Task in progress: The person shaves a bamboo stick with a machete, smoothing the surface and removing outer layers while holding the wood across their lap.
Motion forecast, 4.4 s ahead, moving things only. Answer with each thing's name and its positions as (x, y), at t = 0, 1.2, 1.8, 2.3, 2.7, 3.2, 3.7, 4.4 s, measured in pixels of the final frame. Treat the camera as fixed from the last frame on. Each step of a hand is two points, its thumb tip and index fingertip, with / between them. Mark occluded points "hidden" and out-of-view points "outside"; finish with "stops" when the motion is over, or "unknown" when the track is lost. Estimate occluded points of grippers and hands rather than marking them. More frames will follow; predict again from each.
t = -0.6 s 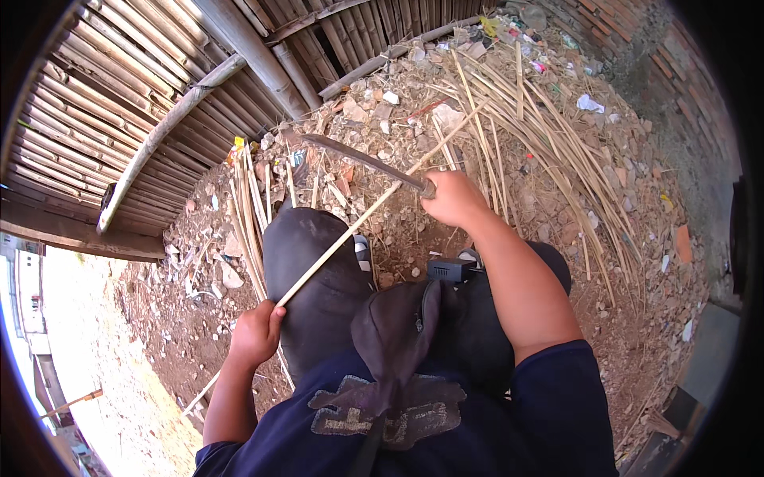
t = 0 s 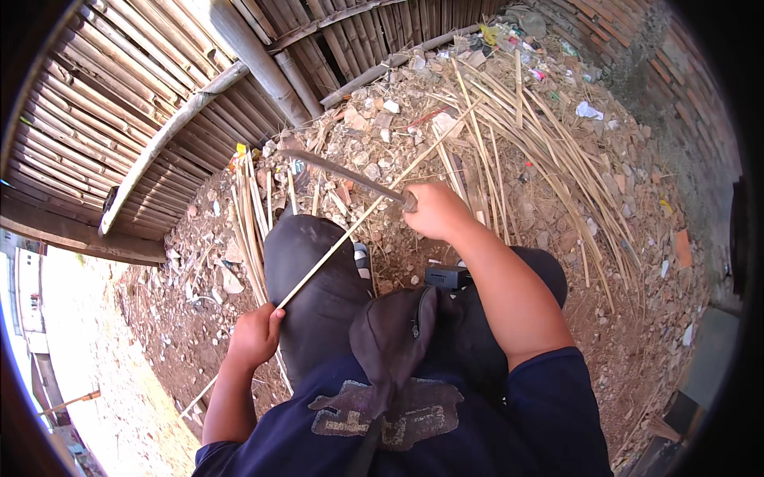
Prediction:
machete with wooden handle: (359, 179) (444, 147) (497, 119) (470, 145) (452, 190) (442, 203) (441, 201) (453, 200)
long thin bamboo stick: (338, 244) (342, 254) (272, 237) (269, 267) (251, 260) hidden hidden hidden
left hand: (282, 308)/(271, 319) (281, 308)/(269, 317) (243, 298)/(240, 313) (252, 314)/(238, 311) (280, 334)/(276, 331) (287, 331)/(286, 328) (268, 294)/(270, 294) (274, 327)/(278, 329)
right hand: (414, 209)/(417, 199) (453, 187)/(458, 182) (477, 163)/(485, 163) (452, 183)/(462, 185) (446, 209)/(462, 204) (460, 222)/(469, 220) (452, 203)/(456, 194) (452, 179)/(463, 172)

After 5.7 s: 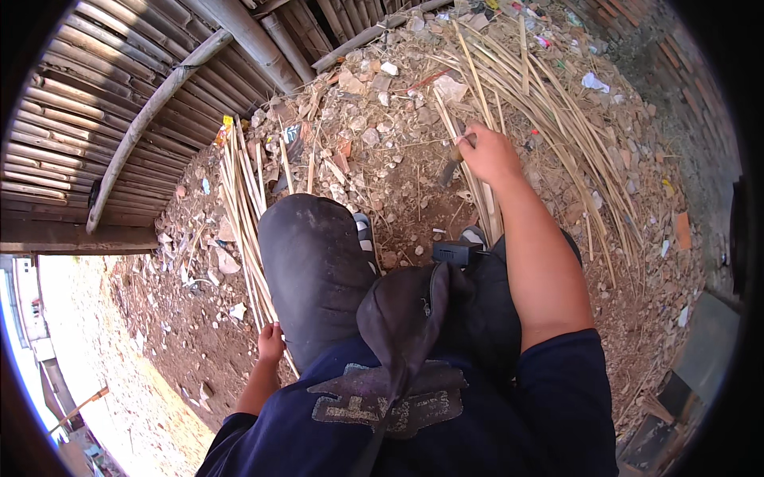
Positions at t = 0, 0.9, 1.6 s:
machete with wooden handle: (452, 163) (432, 162) (432, 162)
left hand: (276, 322)/(282, 329) (269, 306)/(275, 309) (331, 200)/(329, 189)
right hand: (461, 145)/(468, 142) (452, 161)/(449, 161) (475, 260)/(466, 245)

